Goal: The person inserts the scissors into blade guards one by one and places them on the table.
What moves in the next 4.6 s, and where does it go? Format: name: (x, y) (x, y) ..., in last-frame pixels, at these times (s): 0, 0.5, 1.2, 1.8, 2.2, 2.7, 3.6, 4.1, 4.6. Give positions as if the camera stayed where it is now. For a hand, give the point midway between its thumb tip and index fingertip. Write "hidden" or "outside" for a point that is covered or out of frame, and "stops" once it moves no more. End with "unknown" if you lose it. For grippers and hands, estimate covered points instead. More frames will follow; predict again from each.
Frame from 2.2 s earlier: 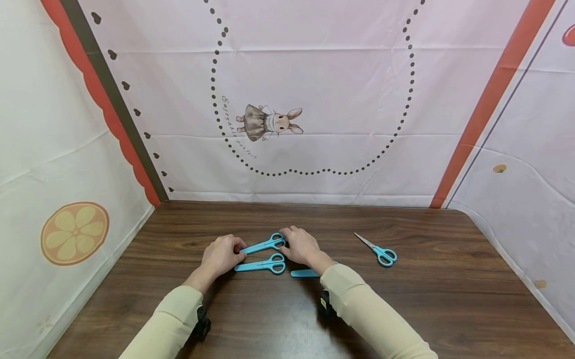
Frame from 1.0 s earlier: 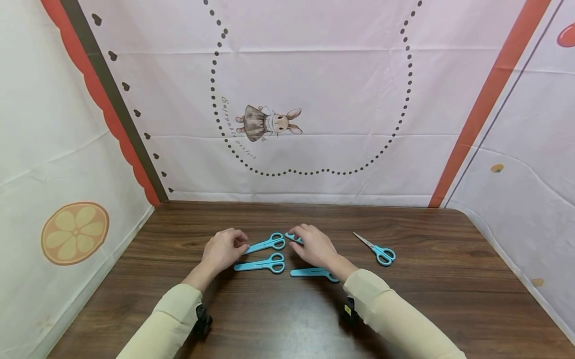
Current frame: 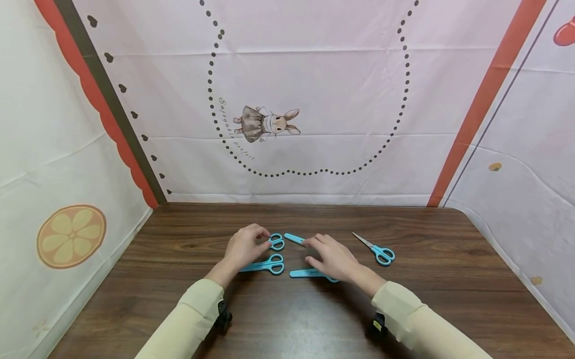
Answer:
left hand: (266, 241) (276, 240) (286, 237) (291, 236) (295, 235) stops
right hand: (301, 252) (311, 252) (326, 246) (341, 238) (354, 238) (365, 234) (375, 236) stops

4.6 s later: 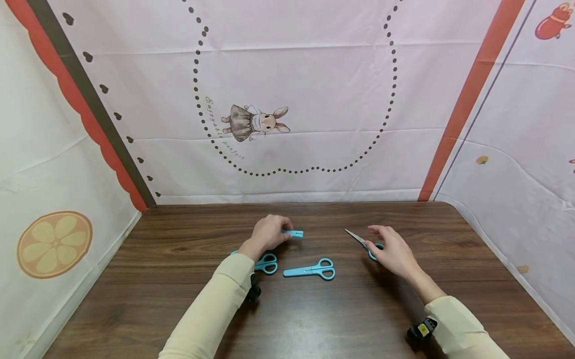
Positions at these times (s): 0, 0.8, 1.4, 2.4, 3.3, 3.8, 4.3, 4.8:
blue blade guard: (293, 233) (296, 234) (297, 237) (292, 239) (286, 241) (285, 241) (284, 242) (280, 243)
left hand: (288, 236) (290, 236) (291, 239) (287, 241) (282, 243) (281, 244) stops
right hand: (365, 236) (368, 240) (370, 245) (368, 249) (368, 252) (370, 249) stops

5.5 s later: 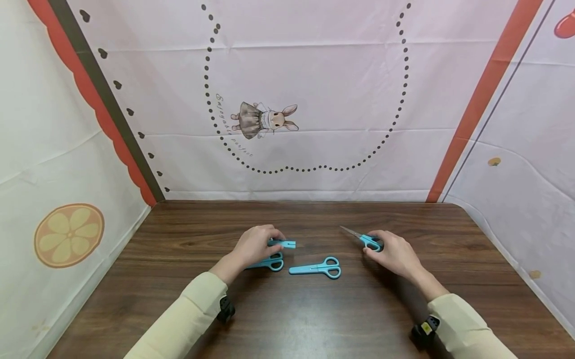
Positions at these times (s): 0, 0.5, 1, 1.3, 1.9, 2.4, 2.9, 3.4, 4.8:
blue blade guard: (284, 243) (282, 246) (278, 249) (276, 250) (272, 249) (274, 245) (278, 239) (283, 244) (285, 245)
blue-handled scissors: (366, 240) (358, 241) (346, 241) (342, 242) (332, 244) (328, 242) (326, 240) (328, 249) (323, 249)
left hand: (280, 246) (278, 249) (275, 252) (273, 253) (270, 252) (270, 246) (274, 241) (278, 246) (280, 248)
right hand: (365, 243) (355, 244) (343, 244) (339, 245) (330, 248) (326, 247) (324, 244) (327, 253) (322, 252)

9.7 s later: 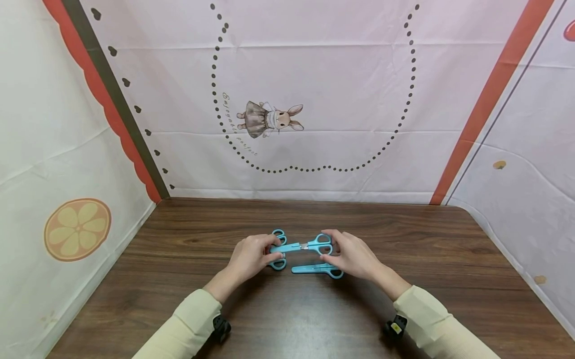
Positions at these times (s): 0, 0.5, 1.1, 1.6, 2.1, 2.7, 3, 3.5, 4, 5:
blue blade guard: (287, 248) (287, 247) (289, 246) (289, 245) (290, 245) (291, 245) (293, 245) (296, 245) (298, 245) (303, 245)
left hand: (278, 253) (277, 250) (278, 250) (280, 249) (281, 249) (282, 248) (284, 248) (287, 248) (289, 248) (292, 248)

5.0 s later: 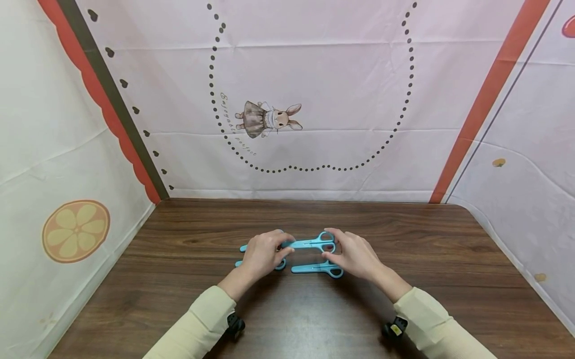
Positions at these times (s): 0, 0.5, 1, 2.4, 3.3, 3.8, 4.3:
blue blade guard: (302, 244) (301, 247) (304, 246) (312, 241) (318, 239) (322, 240) (324, 242)
blue-handled scissors: (317, 242) (318, 245) (320, 244) (330, 241) (336, 239) (338, 240) (340, 243)
left hand: (291, 247) (292, 250) (295, 249) (301, 243) (309, 240) (311, 242) (312, 243)
right hand: (320, 243) (322, 245) (325, 243) (335, 242) (342, 241) (344, 243) (346, 245)

